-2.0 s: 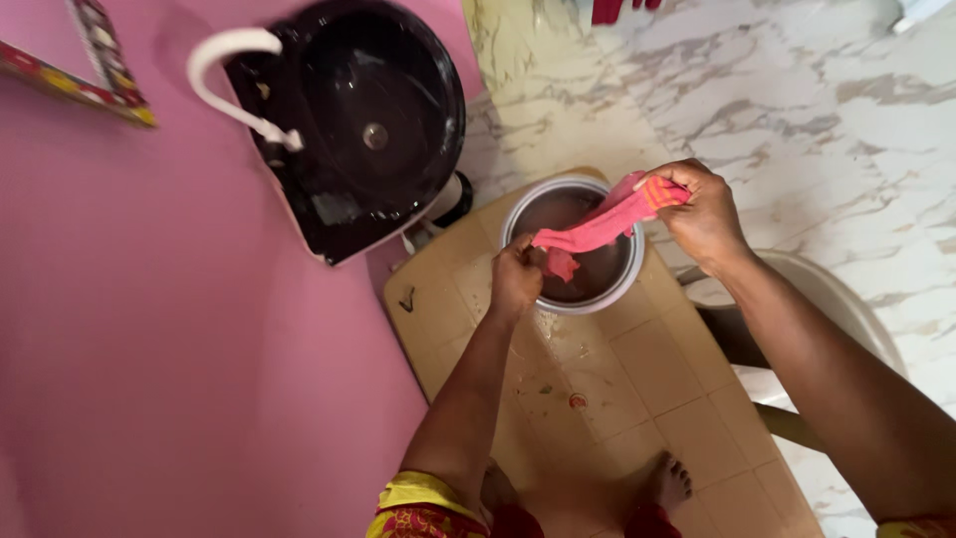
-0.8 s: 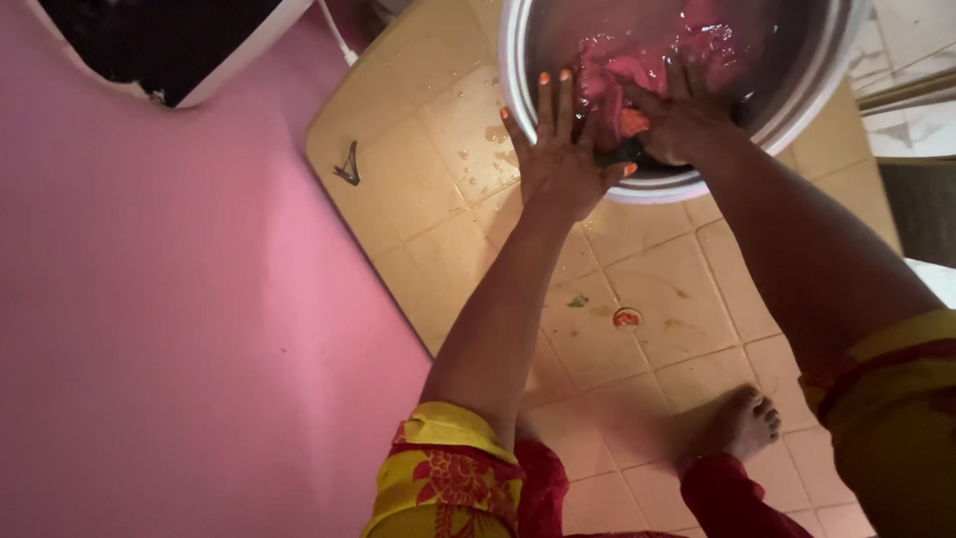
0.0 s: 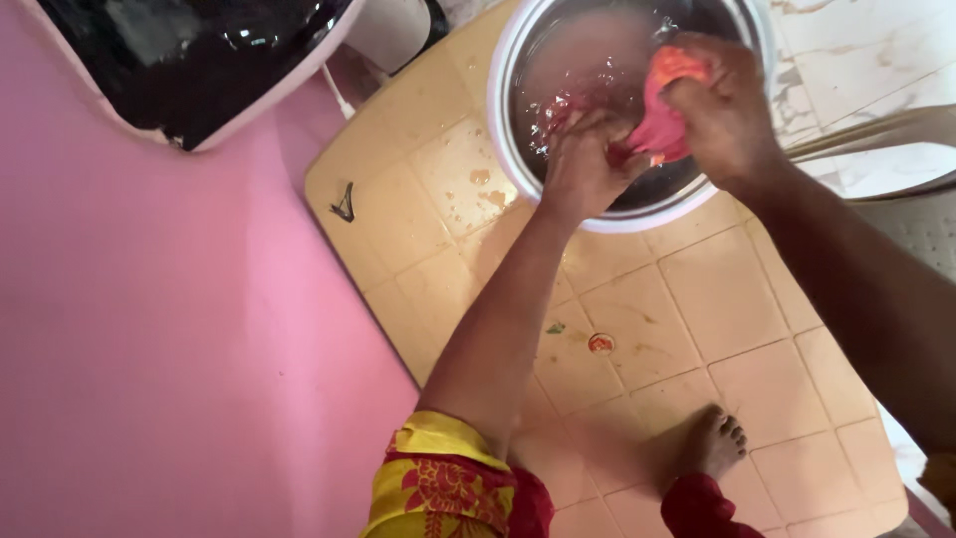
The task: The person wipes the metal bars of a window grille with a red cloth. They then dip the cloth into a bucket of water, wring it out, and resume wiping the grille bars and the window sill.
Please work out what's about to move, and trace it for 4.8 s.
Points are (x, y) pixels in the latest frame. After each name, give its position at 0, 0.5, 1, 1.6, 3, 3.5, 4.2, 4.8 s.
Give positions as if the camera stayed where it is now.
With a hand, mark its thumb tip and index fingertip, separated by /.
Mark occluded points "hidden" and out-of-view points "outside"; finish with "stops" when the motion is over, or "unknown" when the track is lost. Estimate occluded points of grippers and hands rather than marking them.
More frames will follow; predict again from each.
red cloth: (657, 120) (695, 60) (626, 133) (611, 124) (664, 194) (737, 112) outside (780, 121)
left hand: (649, 159)/(633, 122) (624, 147)/(611, 123) (669, 201)/(647, 157) (597, 206)/(583, 180) (627, 170)/(656, 169) (609, 28)/(715, 89) (840, 189)/(926, 99) (902, 184)/(836, 125)
right hand: (672, 98)/(660, 105) (724, 16)/(722, 4) (622, 132)/(636, 79) (599, 204)/(593, 179) (676, 212)/(698, 181) outside unknown

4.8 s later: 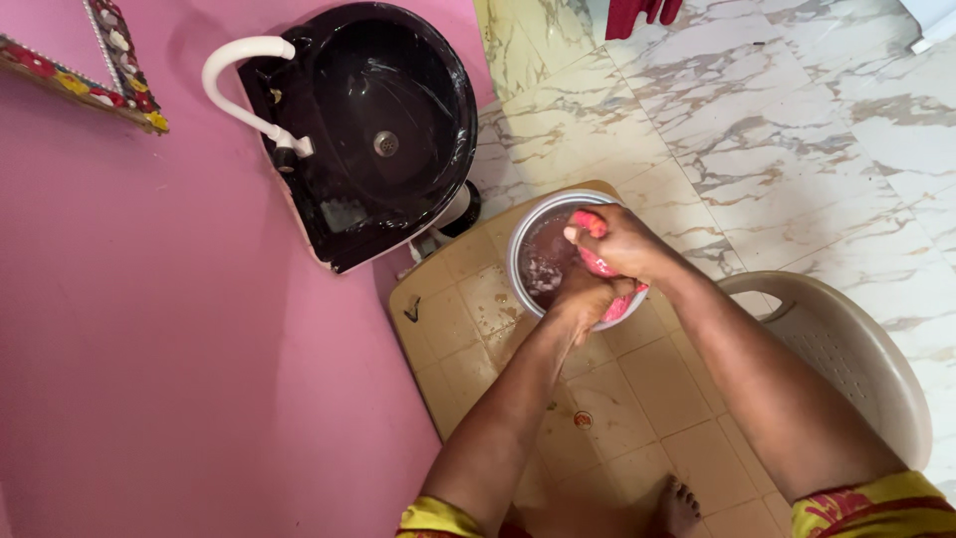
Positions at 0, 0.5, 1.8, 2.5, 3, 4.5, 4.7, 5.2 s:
red cloth: (600, 266) (598, 213) outside (722, 276) (667, 232) outside (902, 115) (805, 78)
left hand: (634, 285)/(626, 268) (628, 281)/(588, 245) outside (721, 282)/(604, 198) (705, 297)/(632, 192) outside/(732, 247) (933, 356)/(688, 216) (738, 285)/(666, 97)
right hand: (569, 235)/(575, 234) (599, 220)/(600, 204) outside/(882, 279) (642, 172)/(625, 154) (656, 131)/(659, 127) outside/(896, 242) (810, 108)/(766, 128) (729, 108)/(752, 66)

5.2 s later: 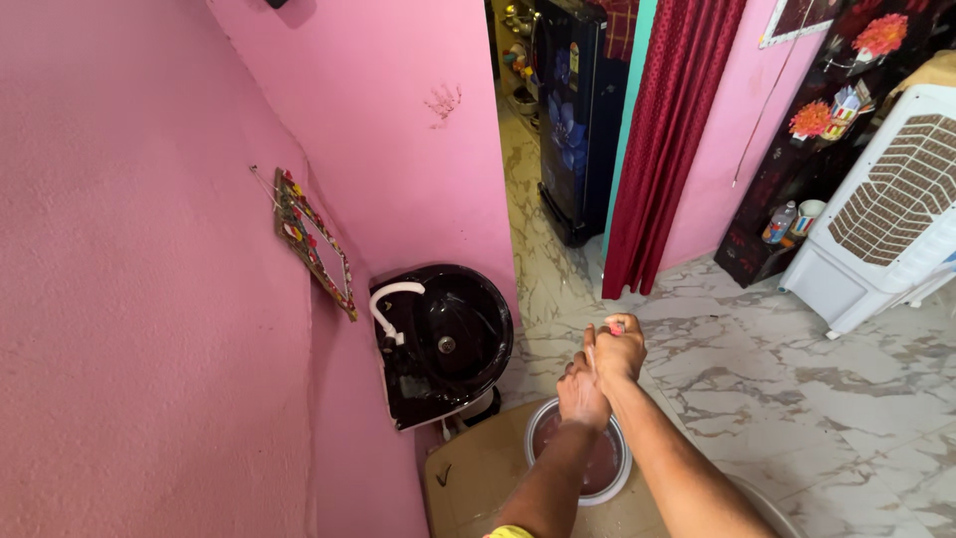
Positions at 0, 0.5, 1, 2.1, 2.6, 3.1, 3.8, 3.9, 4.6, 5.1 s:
red cloth: (615, 329) (595, 346) (665, 409) (600, 328) (592, 338) (539, 350) (454, 338) (436, 328) (505, 407) (433, 399)
left hand: (608, 377)/(585, 328) (621, 381)/(611, 368) (657, 404)/(690, 414) (623, 377)/(567, 338) (614, 391)/(565, 347) (555, 370)/(544, 352) (405, 339)/(387, 314) (358, 335)/(349, 331) (487, 385)/(478, 343) (403, 380)/(396, 356)
right hand: (604, 334)/(607, 325) (625, 317)/(601, 302) (651, 343)/(633, 343) (590, 325)/(599, 309) (578, 332)/(597, 307) (556, 379)/(553, 303) (527, 312)/(539, 318) (519, 296)/(522, 295) (482, 291)/(471, 325) (434, 368)/(423, 341)

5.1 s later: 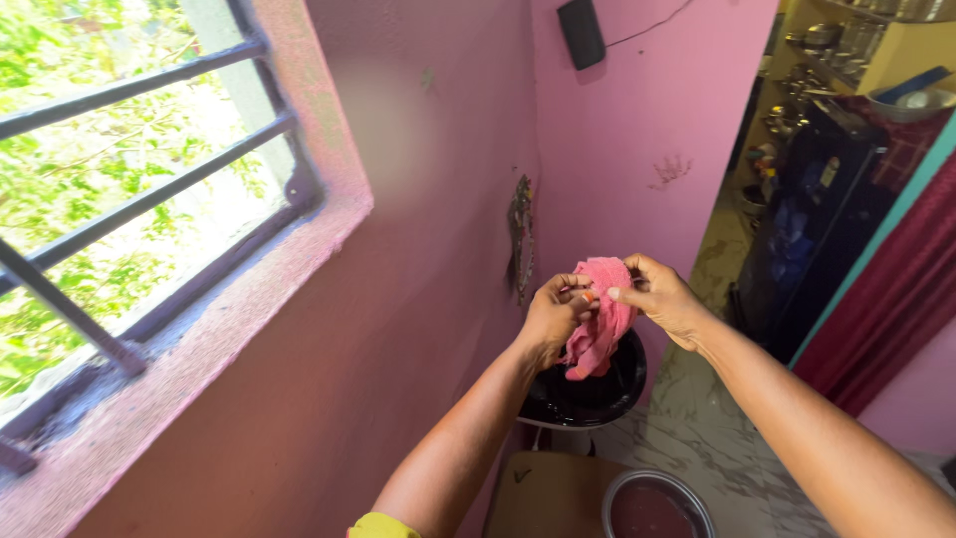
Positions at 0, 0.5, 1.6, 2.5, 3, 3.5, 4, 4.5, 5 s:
red cloth: (599, 314) (576, 352) (537, 329) (578, 350) (603, 241) (491, 201) (195, 225) outside outside
left hand: (588, 295)/(587, 283) (525, 294)/(521, 282) (472, 271)/(464, 273) (511, 284)/(516, 277) (563, 268)/(561, 222) (482, 236)/(425, 163) (147, 345)/(62, 251) unknown
right hand: (611, 292)/(610, 278) (603, 269)/(597, 263) (587, 286)/(595, 275) (630, 306)/(630, 266) (611, 230)/(653, 217) (451, 225)/(476, 193) (175, 304)/(188, 218) unknown

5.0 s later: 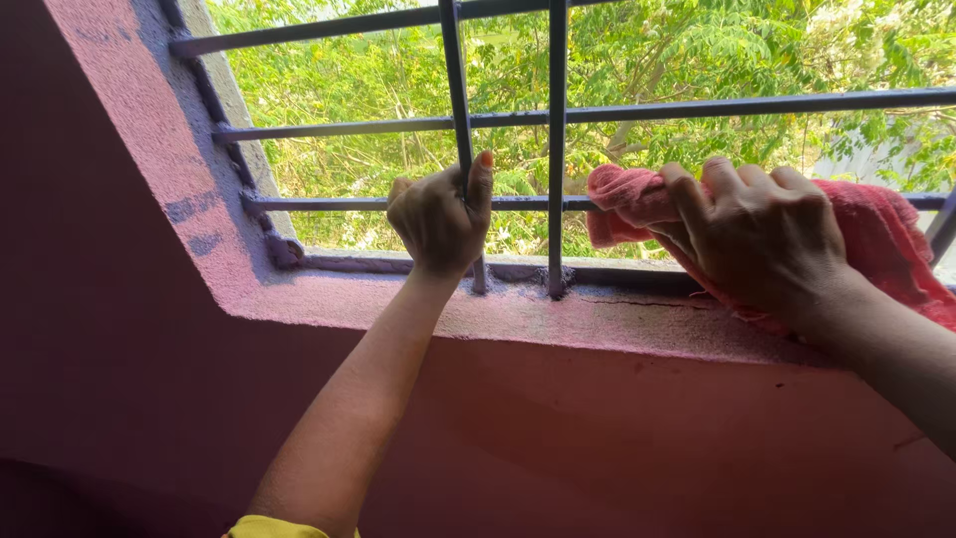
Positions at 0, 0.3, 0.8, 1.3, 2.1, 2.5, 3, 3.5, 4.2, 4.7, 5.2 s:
red cloth: (777, 239) (698, 237) (774, 249) (669, 245) (756, 253) (663, 254) (772, 258) (716, 263) (630, 250) (818, 273) (742, 268)
left hand: (488, 156)/(478, 195) (491, 170)/(480, 201) (486, 175)/(476, 206) (483, 170)/(477, 210) (477, 166)/(475, 202) (482, 170)/(477, 200) (477, 166)/(475, 200) (485, 172)/(478, 204) (487, 172)/(478, 200) (488, 175)/(475, 190) (565, 204)/(536, 168)
right hand: (654, 227)/(673, 176) (560, 224)/(595, 170) (667, 223)/(720, 208) (557, 227)/(605, 210) (643, 224)/(699, 201) (565, 223)/(617, 196) (680, 221)/(732, 197) (646, 215)/(691, 206) (549, 224)/(573, 192) (755, 221)/(798, 200) (662, 294)/(655, 260)

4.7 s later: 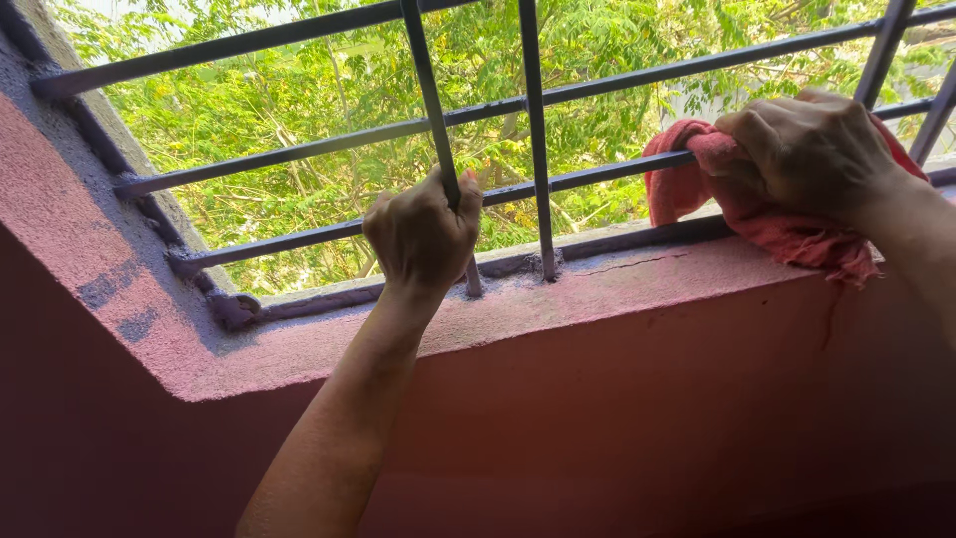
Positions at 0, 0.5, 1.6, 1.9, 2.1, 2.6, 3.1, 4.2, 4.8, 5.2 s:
red cloth: (777, 194) (736, 202) (766, 228) (691, 231) (708, 233) (745, 226) (717, 235) (636, 113) (599, 52) (604, 134)
left hand: (472, 169)/(458, 188) (566, 181)/(532, 150) (557, 137)/(552, 123) (560, 135)/(556, 123) (557, 142)/(554, 126) (555, 139)/(558, 120) (557, 144)/(555, 131) (496, 182)/(499, 197) (435, 65)/(425, 94) (440, 68)/(432, 95)
right hand: (715, 163)/(744, 136) (672, 244)/(652, 215) (675, 237)/(661, 210) (593, 255)/(575, 226) (627, 248)/(627, 218) (647, 229)/(660, 208) (634, 246)/(631, 218) (535, 185)/(526, 102) (459, 11)/outside (494, 86)/outside

